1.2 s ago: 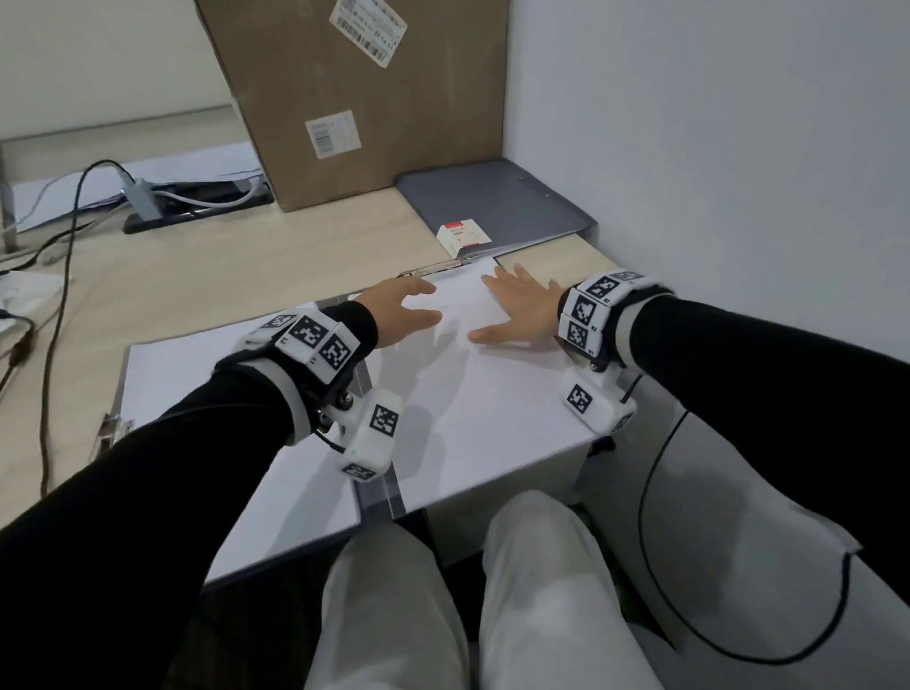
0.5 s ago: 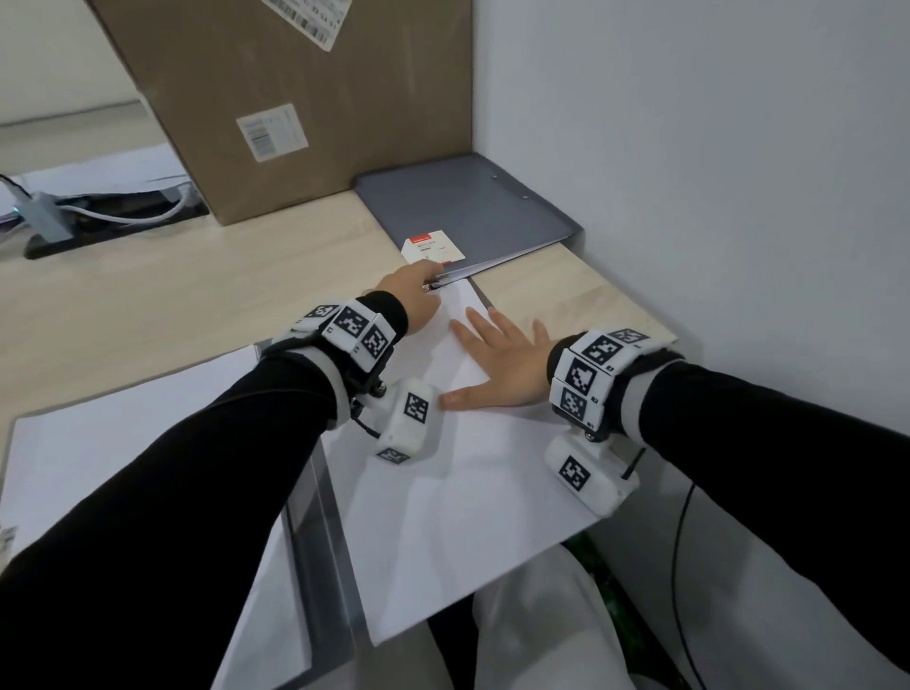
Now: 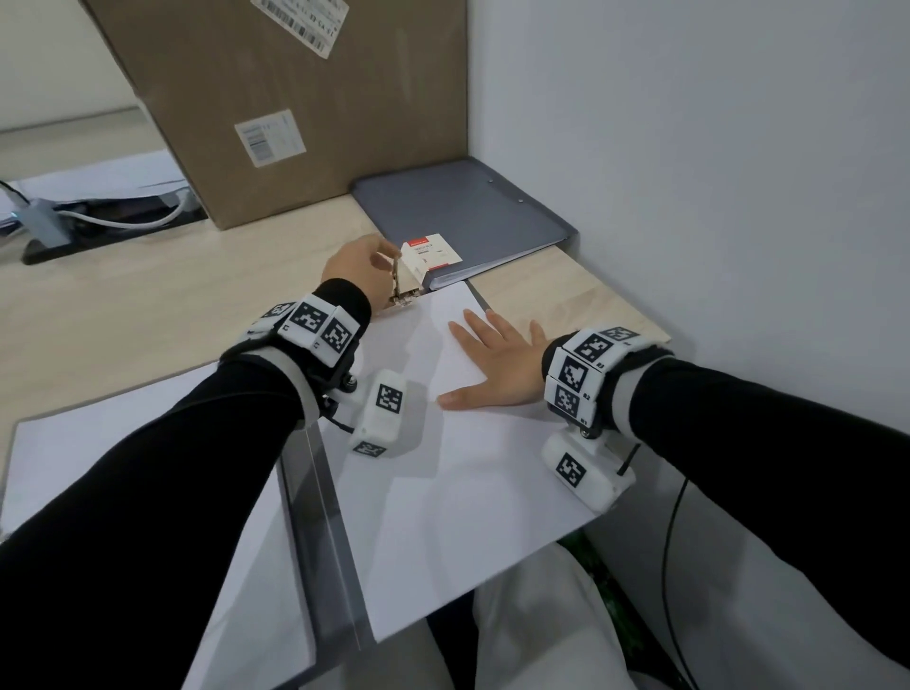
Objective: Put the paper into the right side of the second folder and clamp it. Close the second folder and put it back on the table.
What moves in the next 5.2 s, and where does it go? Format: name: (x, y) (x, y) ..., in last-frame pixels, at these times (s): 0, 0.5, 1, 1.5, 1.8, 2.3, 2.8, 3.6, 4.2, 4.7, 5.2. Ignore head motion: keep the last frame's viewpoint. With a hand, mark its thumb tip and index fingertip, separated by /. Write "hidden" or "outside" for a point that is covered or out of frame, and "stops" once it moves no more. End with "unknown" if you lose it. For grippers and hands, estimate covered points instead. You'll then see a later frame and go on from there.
gray clip folder with papers: (310, 484) (310, 484) (310, 484) (310, 484) (310, 484) (310, 484) (301, 497) (384, 384) (383, 365) (437, 343) (472, 309)
left hand: (369, 276)/(397, 256) (320, 306)/(344, 297) (329, 324)/(333, 324) (328, 327)/(333, 332) (326, 332)/(340, 329) (298, 391)/(324, 352) (350, 528)/(350, 441) (253, 443)/(223, 385) (146, 391)/(129, 426) (394, 313)/(283, 161) (533, 383)/(488, 321)
right hand: (439, 402)/(453, 323) (439, 402)/(453, 324) (440, 402)/(452, 325) (439, 402)/(452, 324) (440, 397)/(453, 325) (523, 347)/(533, 353) (526, 457)/(558, 435) (606, 339)/(591, 284) (599, 320)/(576, 280) (592, 257)/(553, 278) (569, 328)/(553, 305)

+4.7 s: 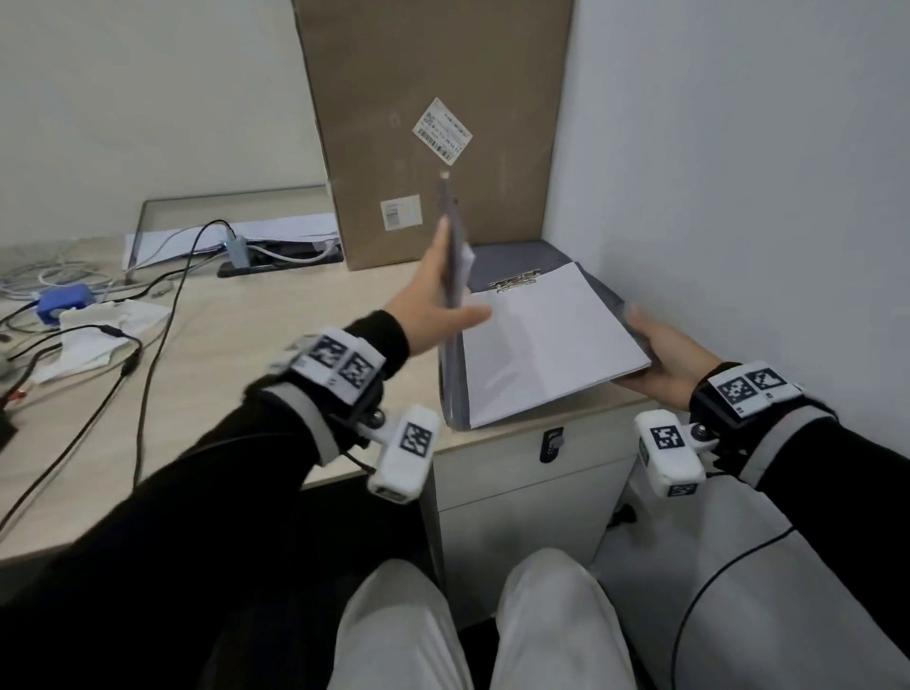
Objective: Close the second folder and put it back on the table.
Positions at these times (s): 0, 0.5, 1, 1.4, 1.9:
gray clip folder with papers: (512, 341) (537, 328) (544, 308) (540, 256) (532, 272)
left hand: (494, 309)/(445, 222) (574, 386)/(546, 345) (483, 342)/(464, 373) (484, 302)/(489, 309) (492, 297)/(484, 310)
right hand: (625, 306)/(597, 320) (605, 354)/(595, 340) (613, 320)/(608, 292) (616, 263)/(613, 262) (584, 291)/(585, 293)

